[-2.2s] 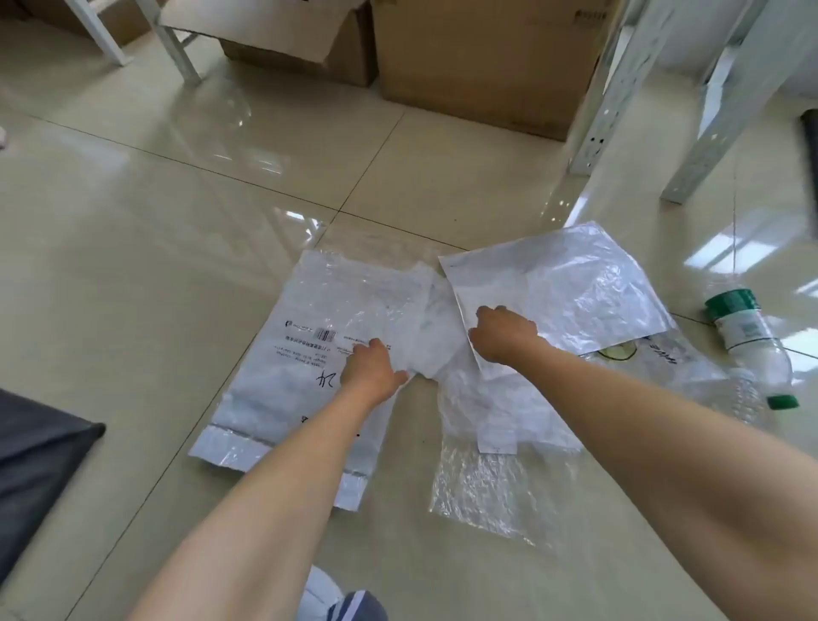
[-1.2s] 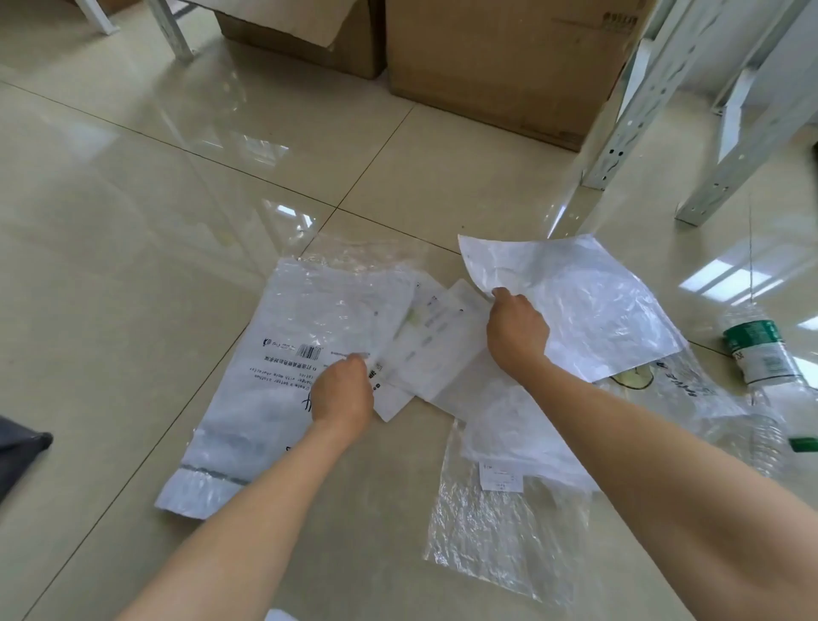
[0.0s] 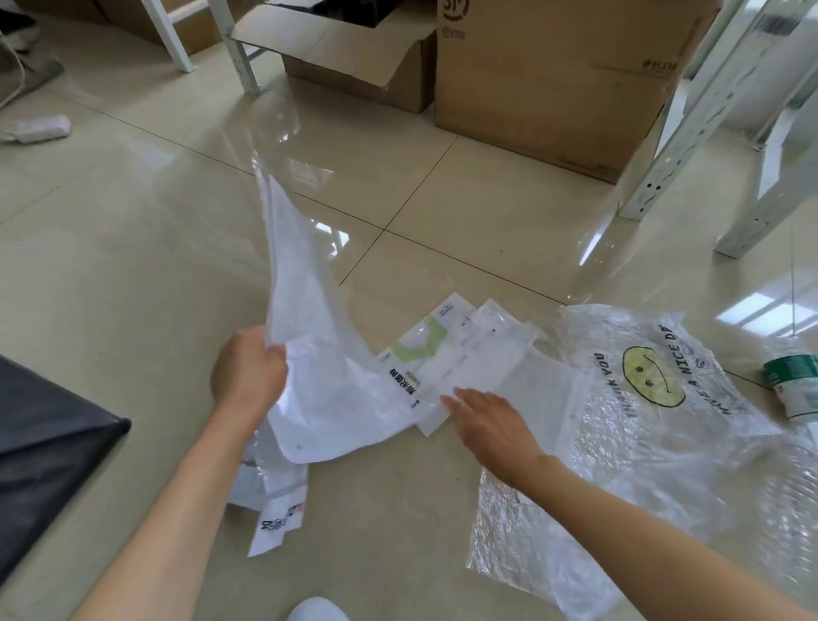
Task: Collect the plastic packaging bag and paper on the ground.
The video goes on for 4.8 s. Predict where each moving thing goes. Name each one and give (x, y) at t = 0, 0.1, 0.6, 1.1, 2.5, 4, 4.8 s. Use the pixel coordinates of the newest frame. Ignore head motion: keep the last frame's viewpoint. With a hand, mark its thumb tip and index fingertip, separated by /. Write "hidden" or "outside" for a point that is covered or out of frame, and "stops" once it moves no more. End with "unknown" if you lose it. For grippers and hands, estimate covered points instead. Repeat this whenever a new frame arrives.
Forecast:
large white printed packaging bag: (266, 467) (252, 450) (284, 416) (312, 398) (306, 398) (346, 463) (330, 459)
plain white packaging bag: (326, 359) (302, 367) (354, 395) (391, 412) (382, 425) (430, 413) (434, 466)
small translucent white pouch: (539, 397) (539, 397) (539, 391) (380, 312) hidden hidden hidden
white and green packet: (422, 348) (422, 348) (422, 348) (422, 348) (381, 339) (412, 364) (417, 411)
long white wrapper: (476, 359) (476, 359) (476, 359) (476, 359) (476, 359) (397, 396) (400, 423)
clear crinkled plastic bag: (518, 525) (518, 525) (518, 525) (518, 525) (518, 525) (518, 525) (523, 498)
left hand: (273, 348)/(278, 348) (251, 349)/(259, 353) (309, 371)/(321, 362) (371, 343)/(384, 350) (376, 341)/(381, 350) (388, 376)/(392, 382) (369, 409)/(374, 423)
right hand: (457, 420)/(442, 389) (463, 406)/(475, 365) (488, 385)/(488, 382) (401, 304)/(357, 335) (394, 321)/(368, 330) (413, 458)/(386, 404) (511, 490)/(505, 470)

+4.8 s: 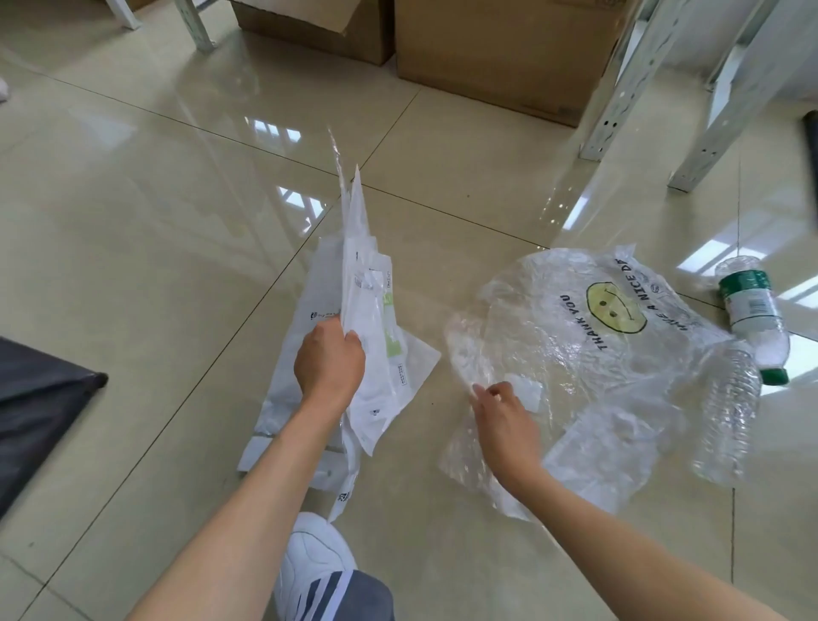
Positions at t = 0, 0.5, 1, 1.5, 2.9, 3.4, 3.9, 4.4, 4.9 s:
large white printed packaging bag: (304, 371) (331, 372) (329, 373) (337, 371) (409, 343) (424, 337) (423, 334) (431, 342) (441, 346)
plain white packaging bag: (403, 371) (412, 351) (430, 374) (433, 367) hidden hidden hidden hidden hidden
white and green packet: (387, 333) (407, 310) (412, 324) (423, 323) hidden hidden hidden hidden hidden
long white wrapper: (368, 333) (384, 322) (384, 328) (404, 324) hidden hidden hidden hidden hidden
clear crinkled plastic bag: (492, 410) (405, 374) (416, 354) (432, 352) hidden hidden hidden hidden hidden
clear flat plastic bag: (530, 378) (530, 378) (530, 378) (495, 362) (501, 333) (507, 347) (515, 362) hidden hidden
smiley face plastic bag: (613, 314) (613, 314) (613, 314) (613, 314) (603, 315) (542, 349) (532, 350) (524, 368) (541, 370)
crumpled translucent plastic bag: (613, 448) (613, 448) (613, 448) (613, 448) (613, 448) (613, 448) (613, 448) (613, 448) (671, 452)
left hand: (341, 332)/(346, 343) (376, 296)/(366, 342) (360, 340)/(369, 346) (371, 336)/(379, 343) (457, 313)/(457, 315) (500, 312)/(499, 306) (466, 326)/(477, 319) (465, 332)/(468, 320) (486, 335)/(490, 325)
right hand: (481, 405)/(476, 389) (383, 354)/(379, 319) (464, 383)/(503, 346) (505, 368)/(498, 347) (590, 329)/(571, 304) (497, 340)/(491, 298) (528, 354)/(532, 315) (611, 496)/(664, 470) (642, 418)/(645, 394)

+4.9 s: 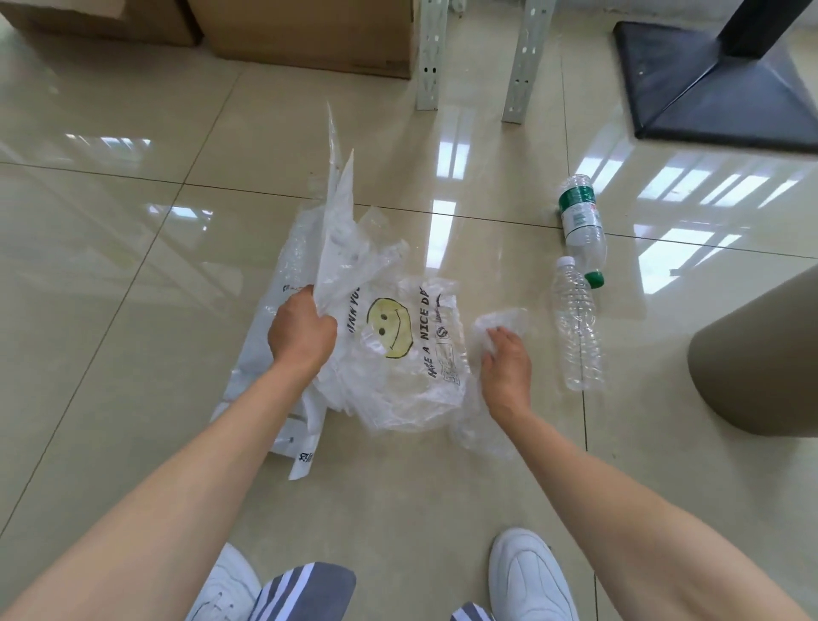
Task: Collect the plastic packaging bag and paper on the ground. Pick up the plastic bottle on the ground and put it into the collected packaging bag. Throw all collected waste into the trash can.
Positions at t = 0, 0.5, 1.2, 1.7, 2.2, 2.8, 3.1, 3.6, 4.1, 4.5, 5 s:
large white printed packaging bag: (275, 339) (290, 348) (291, 346) (354, 306) (398, 306) (392, 311) (402, 290) (403, 276) (486, 266) (741, 151) hidden
smiley face plastic bag: (390, 333) (398, 282) (404, 293) (466, 284) (488, 297) (508, 288) (518, 289) (519, 288) (576, 295) hidden hidden
crumpled translucent plastic bag: (492, 378) (360, 329) (374, 350) (450, 335) (494, 341) (480, 353) (488, 345) (491, 335) (556, 355) outside hidden
clear bottle with white cap: (578, 325) (578, 325) (578, 325) (573, 318) (497, 249) (459, 262) (471, 261) (469, 255) (515, 241) (737, 138) outside
green-label water bottle: (582, 228) (582, 228) (582, 228) (582, 228) (582, 228) (582, 228) (582, 228) (573, 235) (592, 248) (814, 137) outside
left hand: (319, 316)/(324, 304) (344, 309)/(350, 301) (348, 317)/(352, 299) (395, 285)/(401, 278) (448, 283)/(452, 285) (489, 278)/(454, 266) (493, 276)/(458, 268) (488, 281)/(459, 270) (549, 272)/(515, 242) outside/(801, 130) unknown
right hand: (491, 350)/(493, 327) (369, 291)/(358, 270) (340, 324)/(337, 289) (562, 311)/(604, 304) (496, 256)/(524, 242) (501, 256)/(475, 253) (569, 237)/(555, 252) (567, 229)/(593, 226) (581, 252)/(601, 240) (786, 154)/(804, 148) unknown

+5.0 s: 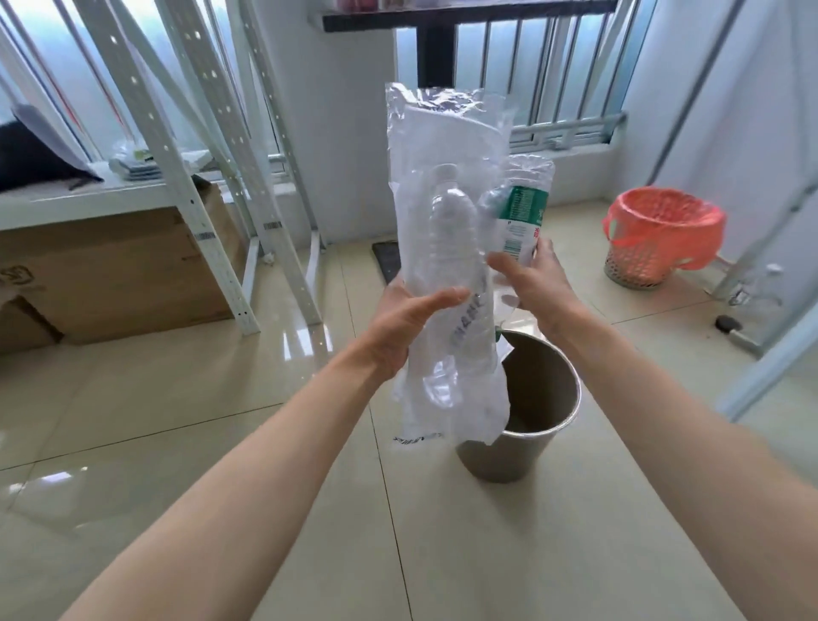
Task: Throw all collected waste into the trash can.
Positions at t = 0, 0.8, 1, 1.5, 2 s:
large white printed packaging bag: (422, 269) (485, 341) (485, 341) (480, 360) (483, 384)
crumpled translucent plastic bag: (460, 397) (504, 423) (497, 418) hidden hidden
clear bottle with white cap: (450, 262) (513, 323) (510, 343) hidden hidden
green-label water bottle: (518, 237) (541, 340) (537, 355) (521, 371) hidden
left hand: (467, 296)/(458, 269) (521, 363)/(515, 340) (515, 384)/(497, 352) (488, 393)/(489, 385) (491, 426)/(481, 411)
right hand: (485, 254)/(507, 239) (527, 328)/(541, 329) (521, 353)/(536, 356) (508, 375)/(520, 368) (503, 398)/(506, 389)

